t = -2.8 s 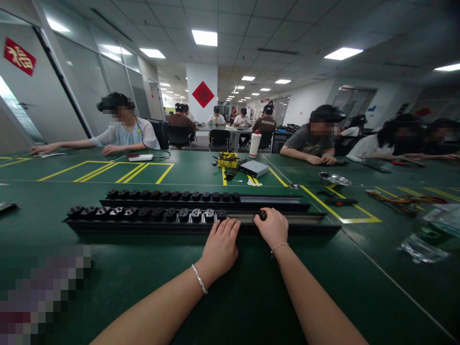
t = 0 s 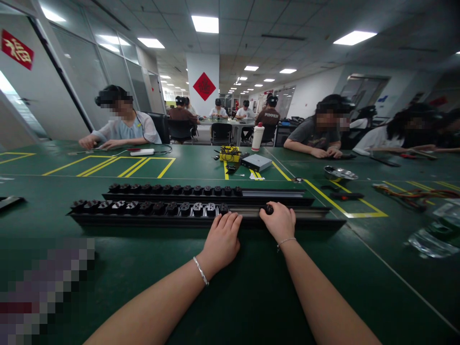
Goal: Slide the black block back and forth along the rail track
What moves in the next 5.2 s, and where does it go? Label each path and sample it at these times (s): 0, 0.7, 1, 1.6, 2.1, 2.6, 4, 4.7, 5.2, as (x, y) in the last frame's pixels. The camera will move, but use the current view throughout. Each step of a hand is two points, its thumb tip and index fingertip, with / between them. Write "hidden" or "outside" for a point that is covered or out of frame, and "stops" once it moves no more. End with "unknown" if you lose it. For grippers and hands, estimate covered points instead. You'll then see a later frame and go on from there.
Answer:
right hand: (264, 210)/(265, 207) (264, 210)/(265, 207) (265, 209)/(266, 207) (266, 209)/(268, 204) (267, 210)/(269, 202) (268, 210)/(270, 204) (270, 210)/(271, 205) stops

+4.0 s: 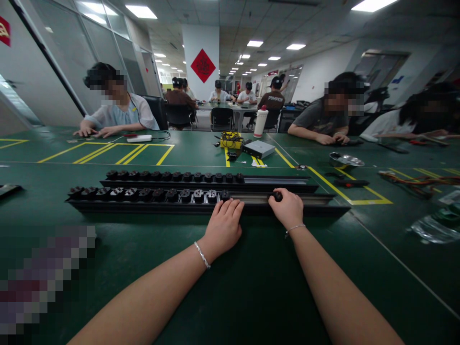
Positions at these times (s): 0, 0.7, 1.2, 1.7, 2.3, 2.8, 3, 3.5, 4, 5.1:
right hand: (273, 197)/(273, 192) (273, 197)/(274, 192) (275, 197)/(276, 191) (275, 197)/(276, 191) (276, 197)/(277, 191) (278, 197)/(278, 191) (278, 197)/(279, 191) stops

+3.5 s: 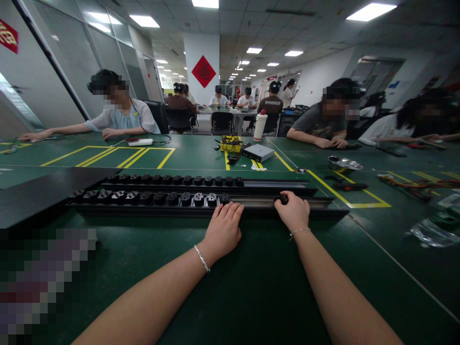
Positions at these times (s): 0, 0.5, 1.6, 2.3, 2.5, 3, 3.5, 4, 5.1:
right hand: (279, 200)/(280, 195) (279, 201)/(281, 194) (280, 201)/(282, 194) (282, 201)/(282, 193) (282, 201)/(283, 193) (283, 201)/(283, 192) (283, 201)/(284, 192) (284, 201)/(285, 191) (286, 201)/(291, 193)

